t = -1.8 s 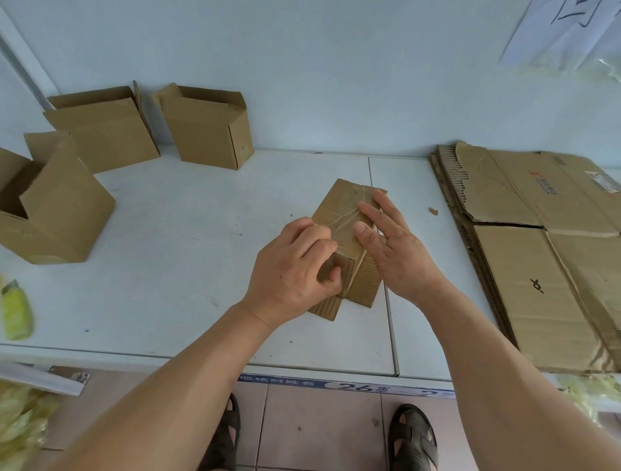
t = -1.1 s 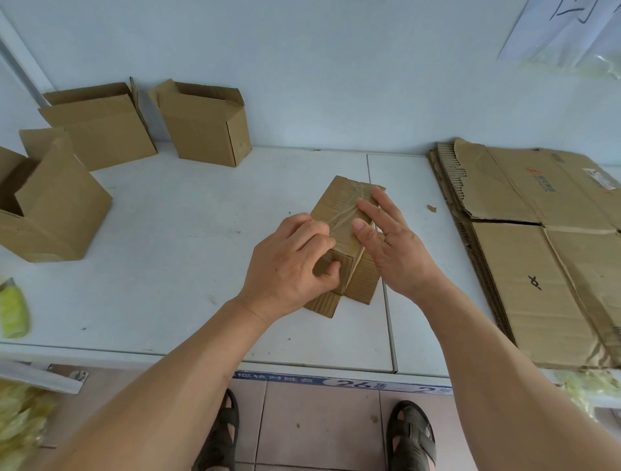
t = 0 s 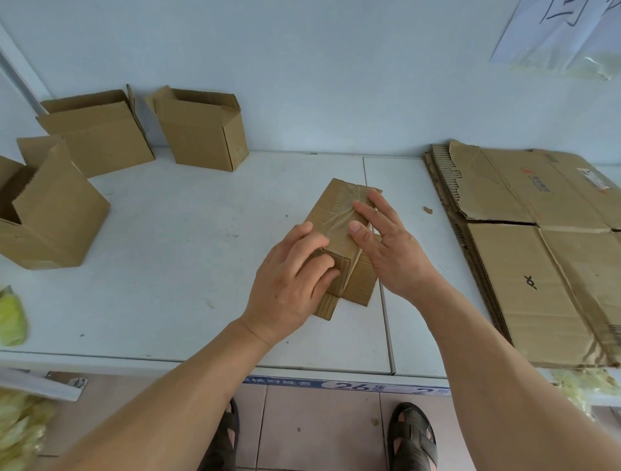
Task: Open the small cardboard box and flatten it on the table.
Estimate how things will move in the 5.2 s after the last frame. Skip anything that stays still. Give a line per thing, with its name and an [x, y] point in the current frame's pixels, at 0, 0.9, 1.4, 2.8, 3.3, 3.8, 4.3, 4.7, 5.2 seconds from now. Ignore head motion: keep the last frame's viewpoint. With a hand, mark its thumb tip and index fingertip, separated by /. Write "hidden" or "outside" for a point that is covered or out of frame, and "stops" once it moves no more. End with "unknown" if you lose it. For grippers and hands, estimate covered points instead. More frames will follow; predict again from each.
small brown cardboard box: [340, 246] [342, 244] [344, 244] [343, 254] [349, 255] [355, 255] [356, 264] [361, 267] [361, 270]
strip of clear packing tape: [340, 217] [340, 217] [340, 217] [331, 241] [343, 231] [352, 231] [364, 237] [389, 233] [390, 239]
left hand: [332, 263]/[321, 262] [332, 263]/[325, 267] [332, 261]/[327, 268] [306, 241]/[311, 242] [335, 266]/[319, 241] [351, 275]/[331, 262] [338, 285]/[325, 266] [335, 288]/[325, 271] [332, 295]/[323, 277]
right hand: [351, 222]/[353, 201] [351, 221]/[353, 201] [350, 222]/[354, 201] [334, 260]/[328, 264] [365, 218]/[362, 220] [353, 244]/[344, 248] [378, 223]/[368, 227] [408, 219]/[402, 222] [408, 226]/[400, 218]

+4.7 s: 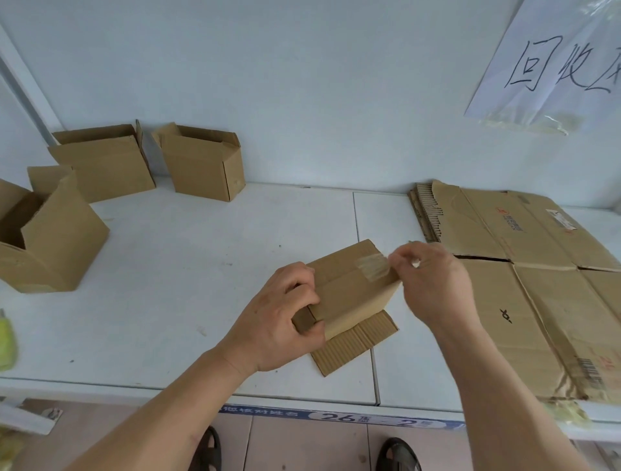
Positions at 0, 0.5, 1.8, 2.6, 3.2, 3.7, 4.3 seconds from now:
small brown cardboard box: [347, 299] [348, 302] [352, 304] [396, 362] [513, 420] [542, 413] [495, 371]
strip of clear packing tape: [375, 266] [376, 272] [418, 282] [441, 328] [550, 390] [573, 372] outside
left hand: [323, 319]/[314, 302] [320, 325]/[312, 308] [360, 313]/[331, 291] [398, 374]/[368, 346] [517, 433]/[476, 383] [550, 432]/[491, 370] [487, 376]/[443, 334]
right hand: [391, 255]/[386, 257] [391, 261]/[384, 253] [424, 276]/[417, 272] [459, 335]/[459, 340] [565, 406]/[549, 393] [583, 395]/[571, 361] outside

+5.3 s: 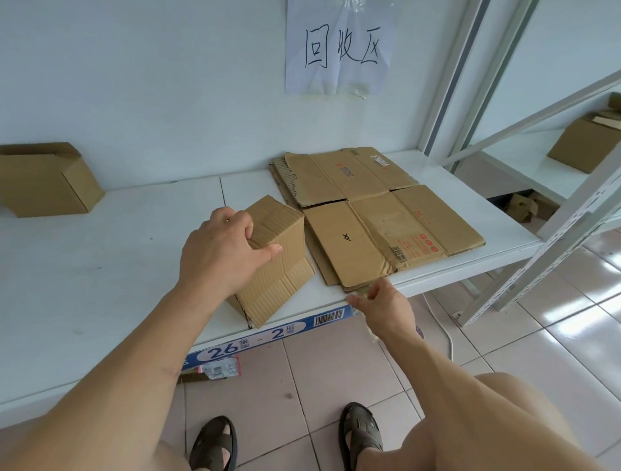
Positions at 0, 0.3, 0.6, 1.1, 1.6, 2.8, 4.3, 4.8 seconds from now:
small brown cardboard box: [270, 257] [256, 268] [250, 272] [255, 264] [246, 258] [240, 257] [190, 277] [198, 291]
left hand: [279, 240]/[247, 239] [268, 237]/[245, 242] [254, 232]/[247, 234] [238, 237]/[238, 231] [226, 208]/[230, 203] [224, 237]/[201, 226] [150, 240]/[160, 251] [163, 257]/[168, 256]
right hand: [349, 292]/[371, 298] [333, 286]/[367, 289] [309, 267]/[327, 271] [245, 268]/[272, 241] [247, 256]/[262, 240] [276, 216]/[269, 237] [159, 273]/[175, 248] [224, 219]/[230, 247]

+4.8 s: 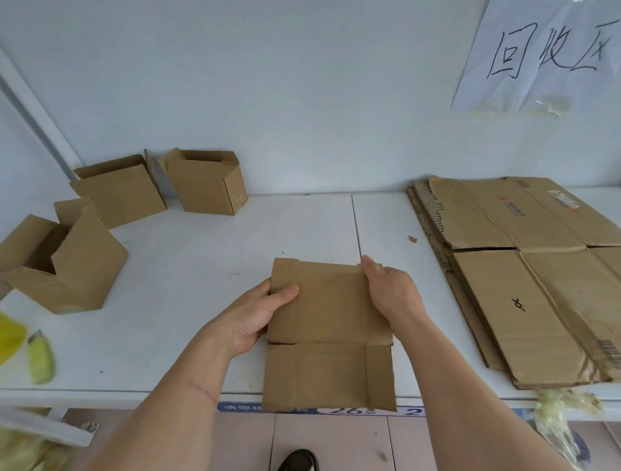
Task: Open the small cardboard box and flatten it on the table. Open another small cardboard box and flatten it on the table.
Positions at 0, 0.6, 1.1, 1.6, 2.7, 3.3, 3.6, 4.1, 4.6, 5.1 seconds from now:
small brown cardboard box: [328, 330] [323, 321] [328, 313] [324, 300] [318, 306] [327, 308] [338, 312] [468, 237] [515, 240] [519, 230]
left hand: [302, 286]/[304, 282] [292, 264]/[293, 272] [297, 268]/[293, 272] [297, 263]/[299, 271] [312, 265]/[298, 255] [321, 271]/[280, 256] [329, 274]/[289, 258] [433, 206]/[419, 195] [483, 213]/[470, 219] [480, 207]/[466, 210]
right hand: [368, 253]/[367, 286] [364, 264]/[350, 286] [356, 263]/[360, 274] [365, 273]/[376, 269] [331, 283]/[349, 262] [332, 305]/[379, 283] [363, 294]/[390, 296] [525, 216]/[526, 220] [560, 232]/[567, 238] [563, 220]/[563, 224]

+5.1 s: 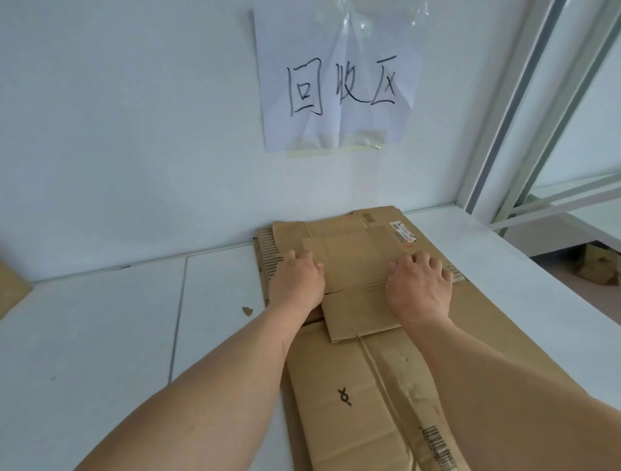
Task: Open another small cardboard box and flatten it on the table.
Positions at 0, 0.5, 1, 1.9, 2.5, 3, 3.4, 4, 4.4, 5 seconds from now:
small brown cardboard box: [357, 280] [301, 300] stops
small brown cardboard box with a black mark: outside outside outside outside outside [10, 423] [48, 428] [16, 458] [8, 459] [9, 459]
strip of clear packing tape: hidden hidden hidden hidden hidden [2, 390] outside outside outside outside
left hand: [314, 260]/[307, 261] outside outside outside outside outside outside outside outside outside
right hand: [393, 263]/[398, 265] [56, 362]/[80, 347] outside outside outside/[11, 406] [45, 400]/[28, 425] outside outside outside outside/[1, 428]

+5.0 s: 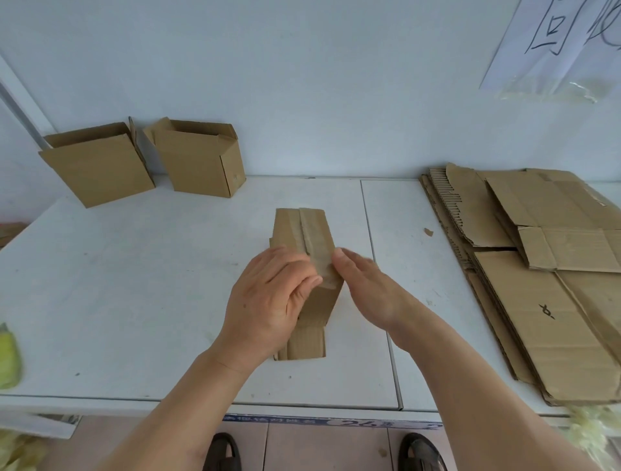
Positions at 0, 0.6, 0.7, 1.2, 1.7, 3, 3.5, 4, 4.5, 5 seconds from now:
small brown cardboard box with a black mark: [305, 277] [293, 290] [294, 290] [297, 274] [309, 280] [344, 291] [345, 298] [390, 321] [449, 346] [444, 359]
strip of clear packing tape: [314, 248] [297, 267] [301, 266] [312, 246] [321, 258] [367, 260] [379, 252] [484, 336] outside [582, 429]
left hand: [313, 269]/[306, 277] [281, 266]/[282, 270] [286, 264]/[284, 261] [338, 307]/[297, 296] [317, 317]/[289, 303] [363, 308]/[323, 291] [355, 306]/[346, 271] [420, 312]/[396, 280] [469, 317]/[438, 289] [473, 296]/[438, 297]
right hand: [337, 243]/[319, 252] [306, 292]/[305, 289] [313, 274]/[310, 282] [334, 253]/[323, 245] [315, 283]/[310, 285] [378, 254]/[377, 252] [380, 254]/[371, 267] [510, 379]/[505, 385] outside outside/[578, 409]

